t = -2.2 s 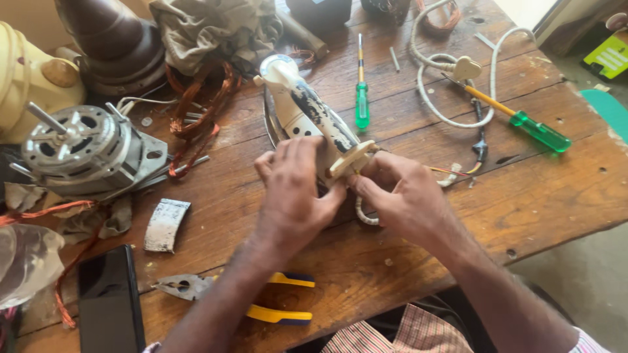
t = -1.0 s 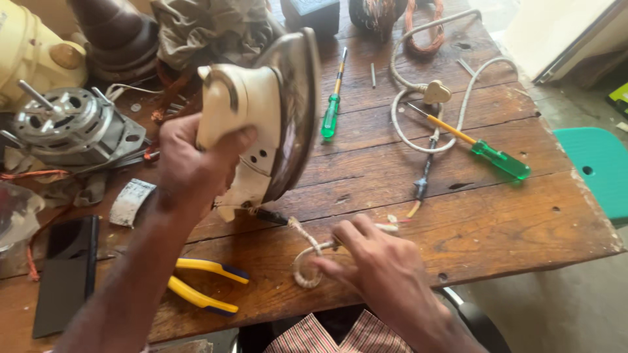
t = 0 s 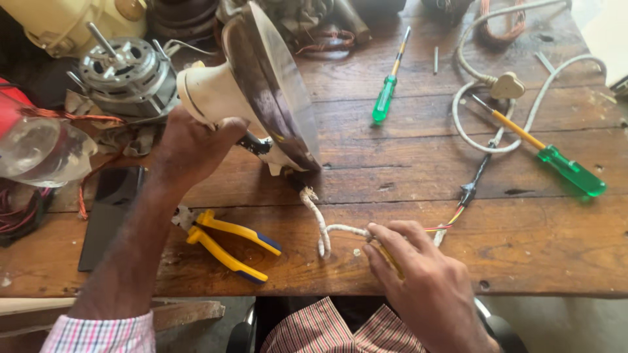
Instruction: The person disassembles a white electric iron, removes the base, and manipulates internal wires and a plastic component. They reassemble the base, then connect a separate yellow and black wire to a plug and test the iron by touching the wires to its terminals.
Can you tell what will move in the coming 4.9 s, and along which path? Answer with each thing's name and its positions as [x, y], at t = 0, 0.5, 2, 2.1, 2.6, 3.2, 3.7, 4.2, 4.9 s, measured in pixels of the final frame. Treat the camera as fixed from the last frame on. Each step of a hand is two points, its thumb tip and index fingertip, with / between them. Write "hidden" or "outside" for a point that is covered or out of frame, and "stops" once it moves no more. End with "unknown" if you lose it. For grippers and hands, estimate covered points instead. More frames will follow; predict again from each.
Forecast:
white electric iron: [257, 98] [266, 87] [264, 88] [265, 87] [241, 86] [248, 82] [252, 87] [242, 79] [255, 93]
yellow tester screwdriver: [387, 257] hidden [422, 174] stops
left hand: [245, 122]/[248, 110] [246, 104]/[250, 96] [252, 106]/[255, 94] [250, 105]/[256, 97] [246, 107]/[255, 95] [244, 106]/[248, 93] [237, 109]/[237, 100] [242, 105]/[240, 81] [327, 229]/[300, 156]
right hand: [369, 252]/[372, 230] [405, 151]/[414, 137] [293, 50]/outside [309, 64]/[316, 27] [253, 39]/outside [273, 8]/outside [331, 113]/[354, 71] [290, 68]/[303, 24] [503, 119]/[421, 108]

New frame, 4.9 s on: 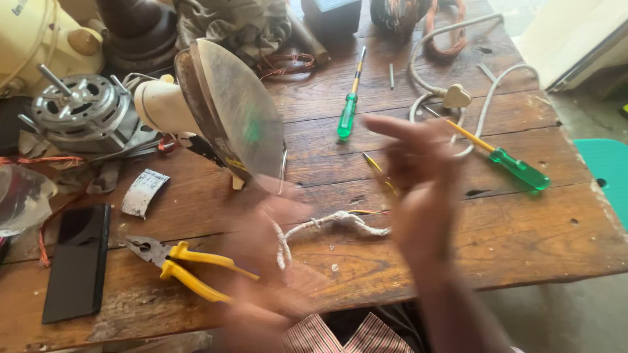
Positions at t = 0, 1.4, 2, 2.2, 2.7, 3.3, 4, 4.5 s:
white braided power cord with three-pin plug: [449, 113] [449, 113] [449, 113] [451, 112] [494, 85] [489, 148] [614, 261] [538, 351]
large green screwdriver with yellow shaft: [494, 153] [494, 153] [494, 153] [494, 153] [494, 153] [494, 153] [385, 147] [343, 71]
left hand: [298, 256]/[265, 188] [151, 132]/[115, 83] [365, 242]/[367, 215] [376, 229]/[372, 208] [352, 239]/[349, 219] [516, 342]/[506, 292] [368, 224]/[372, 182] [325, 109]/[319, 93]
right hand: [449, 136]/[380, 126] [307, 159]/[316, 124] [494, 150]/[497, 137] [469, 118]/[477, 94] [526, 43]/[523, 45] [535, 116]/[537, 119] outside outside

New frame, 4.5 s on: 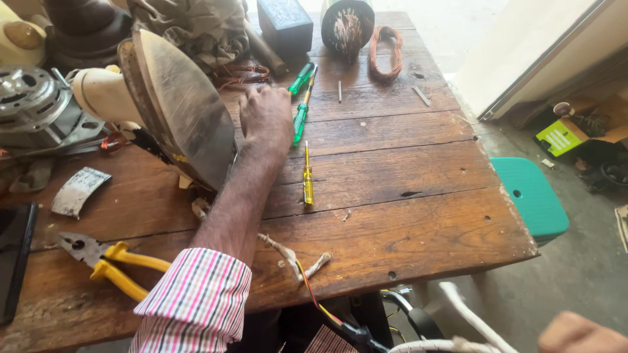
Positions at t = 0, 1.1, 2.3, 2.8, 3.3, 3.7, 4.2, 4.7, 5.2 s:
white braided power cord with three-pin plug: [461, 333] outside [428, 225] [441, 248] [428, 241] [407, 172] [394, 177] stops
large green screwdriver with yellow shaft: [296, 86] [262, 186] stops
yellow and black wire with white plug: [395, 329] [395, 329] [395, 329] [395, 329] [395, 329] [395, 329] [395, 329] [395, 329] outside
left hand: [278, 119]/[273, 104] outside [317, 267]/[309, 238] [266, 274]/[268, 257] [272, 284]/[263, 268] [317, 246]/[301, 252] [243, 352]/[233, 339] outside outside
right hand: outside/[552, 344] [366, 340]/[378, 327] [515, 91]/[494, 79] [540, 147]/[537, 123] [455, 244]/[473, 219] [442, 160]/[454, 138] [442, 277]/[448, 273] [422, 318]/[420, 307] [387, 299]/[378, 288]

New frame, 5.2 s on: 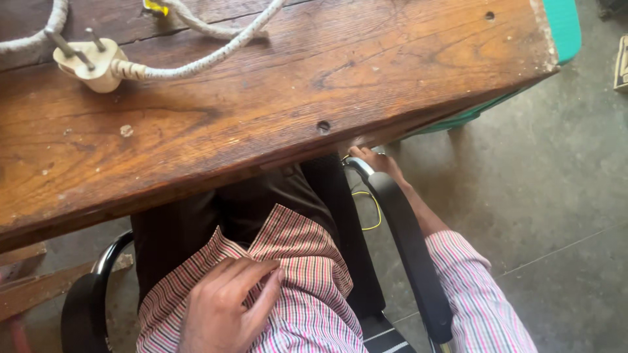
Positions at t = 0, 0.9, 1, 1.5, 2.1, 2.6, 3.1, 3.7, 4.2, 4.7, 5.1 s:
yellow and black wire with white plug: [375, 208] [310, 225] [222, 242] [162, 265] [196, 261] [163, 267] outside [223, 285] [236, 269] [239, 146] [400, 109]
left hand: [278, 279]/[271, 263] [437, 304]/[455, 266] [385, 306]/[399, 274] outside/[186, 336] outside outside [169, 341]/[200, 312] outside outside [220, 171]/[215, 172] [357, 128]/[345, 129]
right hand: [349, 158]/[338, 147] outside/[354, 350] outside [287, 210]/[278, 173] [287, 207]/[277, 171] [308, 231]/[285, 211] [202, 346]/[145, 352] [448, 116]/[457, 122] [514, 126]/[515, 132] unknown

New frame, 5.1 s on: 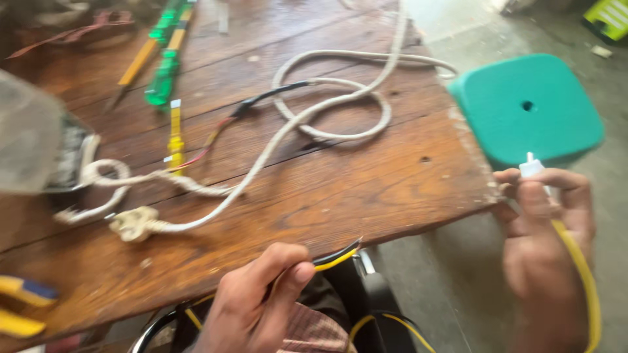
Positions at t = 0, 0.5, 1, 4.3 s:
yellow and black wire with white plug: [334, 260] [360, 258] [339, 237] [147, 252]
left hand: [307, 270]/[304, 265] [333, 266]/[326, 264] [306, 257]/[302, 261] [123, 284]/[126, 279]
right hand: [544, 193]/[551, 184] [401, 251]/[418, 232] [401, 221]/[412, 193] [427, 156]/[429, 125]

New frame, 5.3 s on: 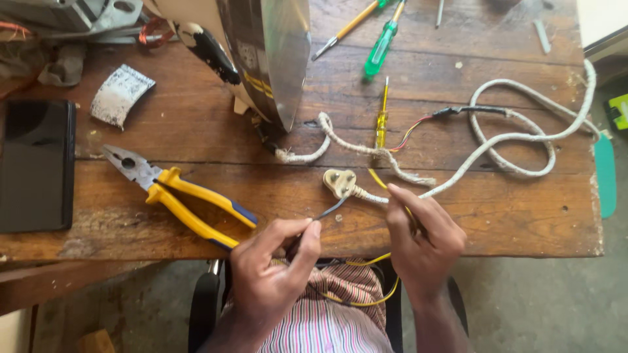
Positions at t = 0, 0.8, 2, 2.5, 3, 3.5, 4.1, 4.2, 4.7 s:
yellow and black wire with white plug: [368, 284] [362, 287] [359, 287] [359, 238] [378, 232] [378, 230] [376, 232] [376, 232] [351, 259]
left hand: [313, 229]/[307, 223] [311, 224]/[306, 219] [305, 221]/[302, 218] [346, 224]/[338, 221] [175, 11]/outside outside outside outside [318, 214]/[320, 202]
right hand: [399, 201]/[402, 186] [383, 205]/[383, 191] [387, 205]/[388, 190] [373, 238]/[375, 207] [386, 216]/[399, 206] [380, 209]/[392, 203] [382, 210]/[393, 202] [382, 210]/[393, 202] [371, 222]/[382, 217]

